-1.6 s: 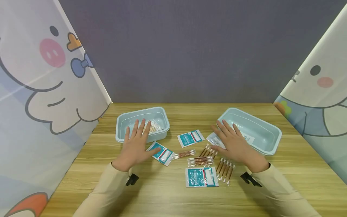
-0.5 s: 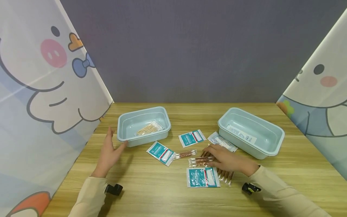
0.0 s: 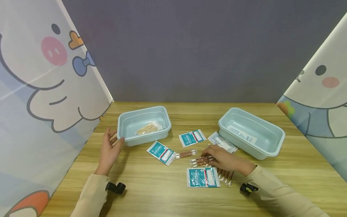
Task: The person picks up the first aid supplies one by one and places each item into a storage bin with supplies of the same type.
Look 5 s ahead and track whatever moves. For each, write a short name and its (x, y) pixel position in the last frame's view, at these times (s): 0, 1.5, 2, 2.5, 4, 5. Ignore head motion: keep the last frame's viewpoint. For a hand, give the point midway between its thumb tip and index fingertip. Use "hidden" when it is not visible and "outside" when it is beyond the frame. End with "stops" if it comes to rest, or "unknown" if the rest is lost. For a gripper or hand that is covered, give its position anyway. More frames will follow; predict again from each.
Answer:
clear strip pack of brown iodine swabs: (202, 161) (195, 142) (182, 129) (170, 120) (148, 128) (145, 129)
right hand: (206, 162) (199, 143) (187, 132) (173, 123) (149, 126) (149, 123)

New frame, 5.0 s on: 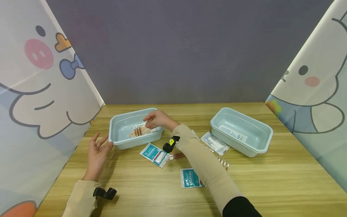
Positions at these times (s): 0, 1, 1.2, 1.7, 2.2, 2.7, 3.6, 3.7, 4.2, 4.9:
narrow clear pack of brown iodine swabs: (177, 156) (177, 156) (177, 156) (177, 156) (178, 155) (178, 156) (178, 151) (178, 148) (172, 136) (160, 122)
right hand: (142, 125) (170, 134) (174, 138) (183, 151) (187, 157) (188, 159) (188, 152) (188, 150) (181, 139) (169, 125)

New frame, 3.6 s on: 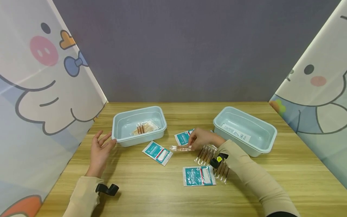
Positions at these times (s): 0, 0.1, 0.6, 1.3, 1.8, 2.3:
narrow clear pack of brown iodine swabs: (182, 149) (182, 146) (176, 134) (164, 120) (157, 114) (148, 113)
right hand: (191, 151) (190, 149) (184, 137) (172, 124) (164, 118) (154, 117)

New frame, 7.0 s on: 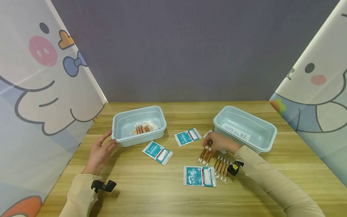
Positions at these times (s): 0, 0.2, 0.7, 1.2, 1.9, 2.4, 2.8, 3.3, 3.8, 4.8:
clear strip pack of brown iodine swabs: (206, 154) (204, 154) (199, 151) (198, 150) (194, 141) (189, 134) (181, 128) (173, 119) (164, 113) (150, 114)
right hand: (210, 154) (208, 153) (206, 152) (206, 151) (203, 140) (197, 133) (190, 126) (182, 117) (173, 111) (157, 114)

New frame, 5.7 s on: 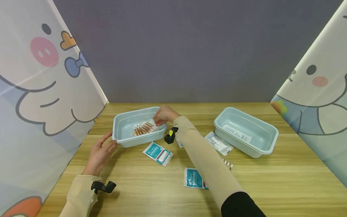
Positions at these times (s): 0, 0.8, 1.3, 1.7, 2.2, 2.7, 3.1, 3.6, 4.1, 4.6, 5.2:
clear strip pack of brown iodine swabs: (228, 164) (228, 164) (228, 164) (228, 164) (228, 164) (228, 164) (228, 164) (228, 164) (223, 174) (221, 174) (216, 172)
right hand: (152, 121) (155, 120) (164, 122) (174, 126) (187, 134) (200, 146) (210, 156) (222, 167) (228, 170) stops

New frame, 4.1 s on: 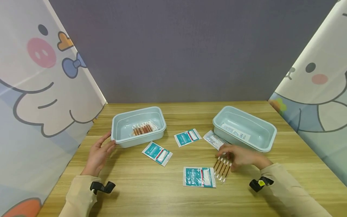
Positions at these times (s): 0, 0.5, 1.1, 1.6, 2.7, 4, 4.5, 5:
clear strip pack of brown iodine swabs: (222, 168) (221, 168) (216, 167) (217, 167) (197, 141) (167, 125) (158, 123) (148, 116)
large teal and white bandage packet: (199, 177) (199, 177) (192, 174) stops
right hand: (227, 167) (226, 168) (228, 169) (231, 171) (209, 149) (175, 133) (164, 129) (152, 123)

